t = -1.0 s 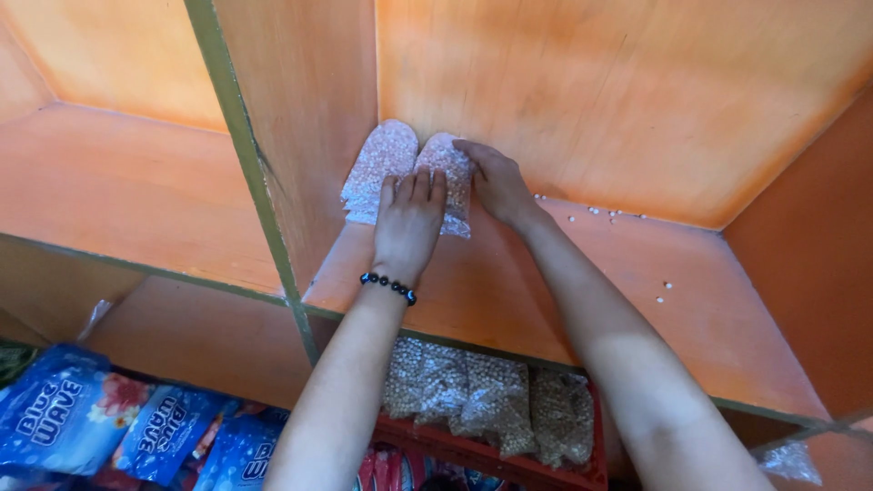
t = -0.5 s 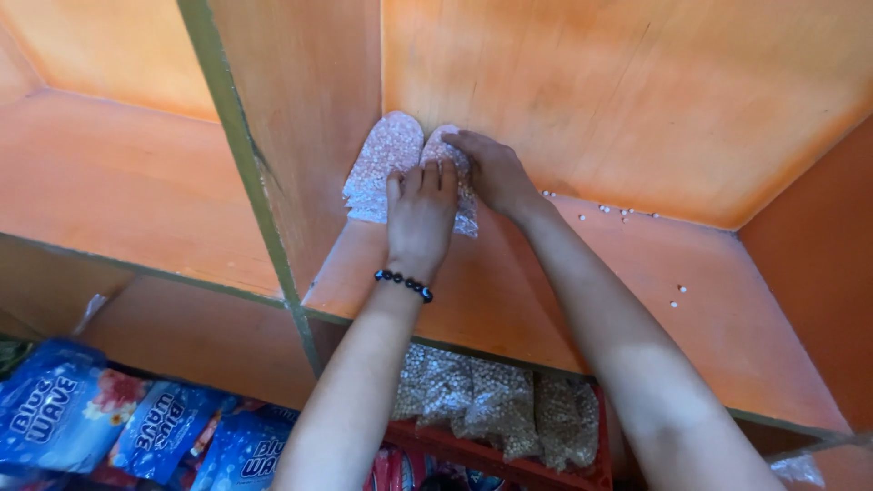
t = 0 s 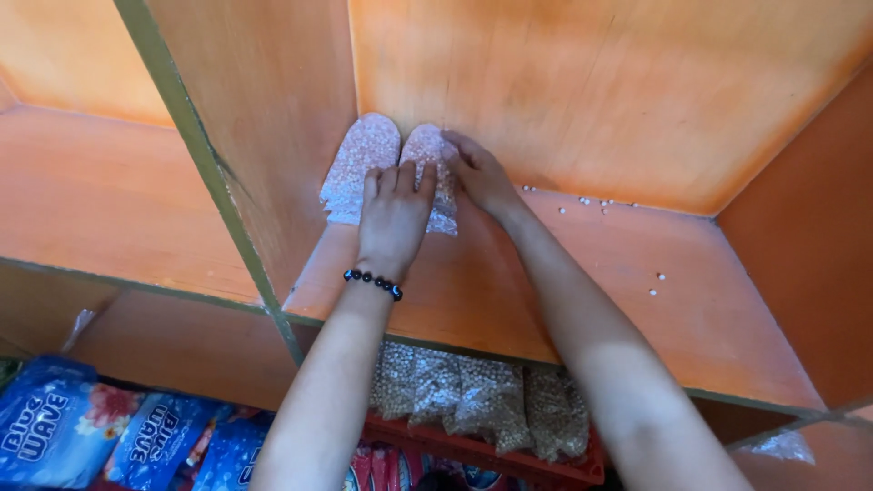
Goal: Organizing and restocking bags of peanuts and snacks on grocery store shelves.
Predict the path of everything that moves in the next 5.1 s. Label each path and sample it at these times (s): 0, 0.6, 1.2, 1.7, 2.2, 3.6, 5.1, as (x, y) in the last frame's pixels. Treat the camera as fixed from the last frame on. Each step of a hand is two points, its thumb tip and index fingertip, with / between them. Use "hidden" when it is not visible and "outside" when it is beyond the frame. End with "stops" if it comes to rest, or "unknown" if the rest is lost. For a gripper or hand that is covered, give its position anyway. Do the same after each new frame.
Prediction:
clear bag of pinkish peanuts: (432, 172) (493, 168) (493, 191) (488, 195) (495, 195) stops
left hand: (420, 194)/(426, 168) (491, 201)/(499, 179) (481, 220)/(490, 204) (481, 222)/(484, 209) (477, 223)/(487, 196) (534, 279)/(549, 236) (699, 466)/(697, 457)
right hand: (449, 155)/(445, 135) (504, 158)/(493, 147) (498, 183)/(497, 166) (496, 187)/(492, 168) (498, 191)/(490, 170) outside/(630, 480) (709, 418)/(701, 388)

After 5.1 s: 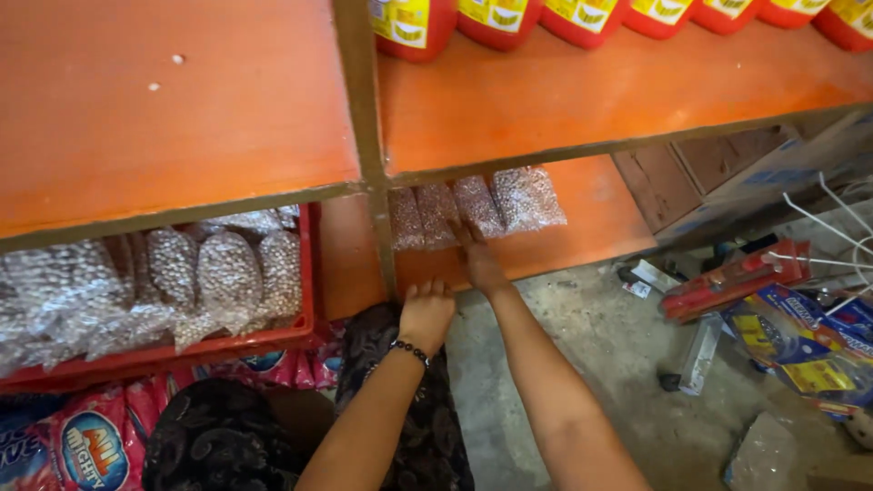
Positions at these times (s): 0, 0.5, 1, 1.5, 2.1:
small clear bag of brown peanuts: (436, 215) (436, 215) (438, 228) (447, 258) (439, 321)
left hand: (444, 304)/(445, 294) (439, 288)/(439, 287) (442, 288)/(437, 233) (453, 293)/(456, 263) (410, 375)/(435, 339)
right hand: (464, 248)/(450, 220) (458, 244)/(448, 215) (458, 257)/(454, 233) (465, 285)/(466, 263) (460, 328)/(461, 286)

